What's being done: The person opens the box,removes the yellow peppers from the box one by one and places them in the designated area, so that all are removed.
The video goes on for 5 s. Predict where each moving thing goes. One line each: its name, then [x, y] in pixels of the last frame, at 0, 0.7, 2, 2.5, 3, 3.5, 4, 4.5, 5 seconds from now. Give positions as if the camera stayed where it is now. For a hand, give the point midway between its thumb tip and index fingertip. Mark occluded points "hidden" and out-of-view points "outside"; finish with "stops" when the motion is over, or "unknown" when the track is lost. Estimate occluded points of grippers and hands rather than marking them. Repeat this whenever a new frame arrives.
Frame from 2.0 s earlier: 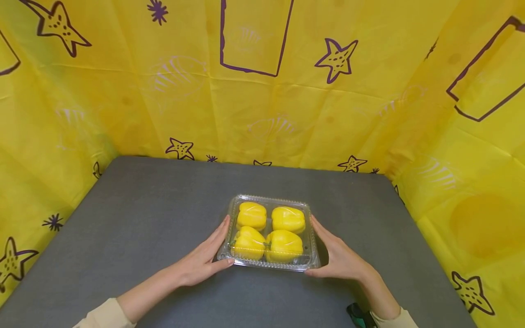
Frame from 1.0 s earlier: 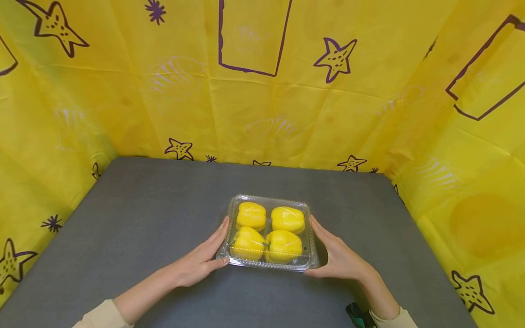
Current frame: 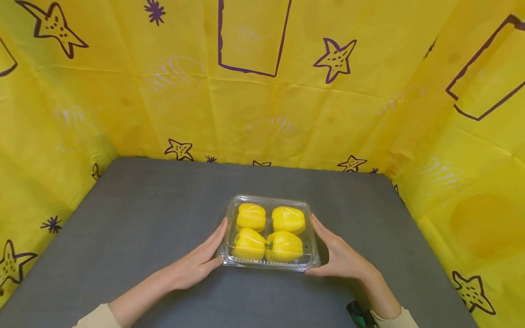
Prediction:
right hand: [306, 245] [308, 242] [316, 191] [314, 165] [308, 161] [306, 164] [303, 172] [302, 179] [300, 183]

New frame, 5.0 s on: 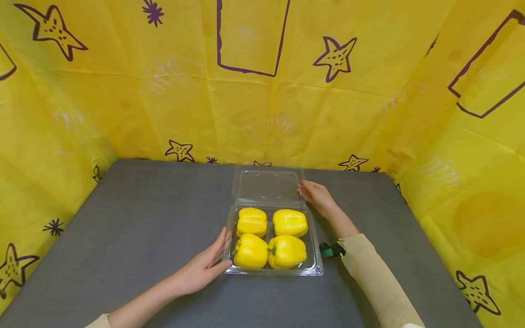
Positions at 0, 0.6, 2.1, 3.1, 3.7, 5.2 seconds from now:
right hand: [301, 183] [300, 185] [302, 212] [293, 225] [292, 225] [297, 219]

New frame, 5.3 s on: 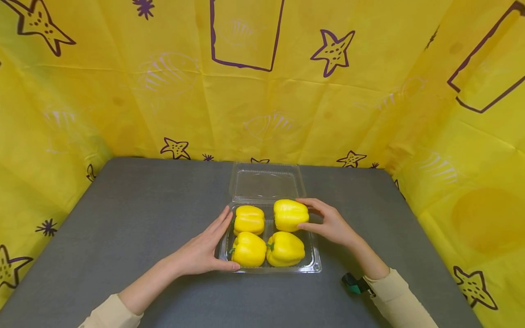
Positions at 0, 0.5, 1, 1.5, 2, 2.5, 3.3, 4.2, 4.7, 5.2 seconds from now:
yellow bell pepper: [291, 215] [292, 213] [296, 208] [303, 202] [313, 197] [324, 195] [327, 206] [324, 208] stops
right hand: [295, 216] [296, 214] [302, 209] [311, 204] [321, 199] [331, 198] [335, 207] [330, 211] stops

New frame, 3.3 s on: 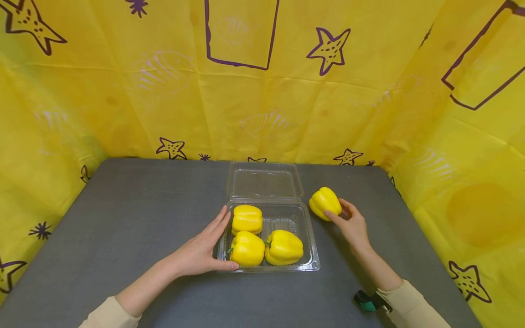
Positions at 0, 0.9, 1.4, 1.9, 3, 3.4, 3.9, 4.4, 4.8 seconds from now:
right hand: [332, 205] [327, 209] [326, 209] [325, 210] [329, 205] [323, 204] [304, 221] [290, 237] [287, 243]

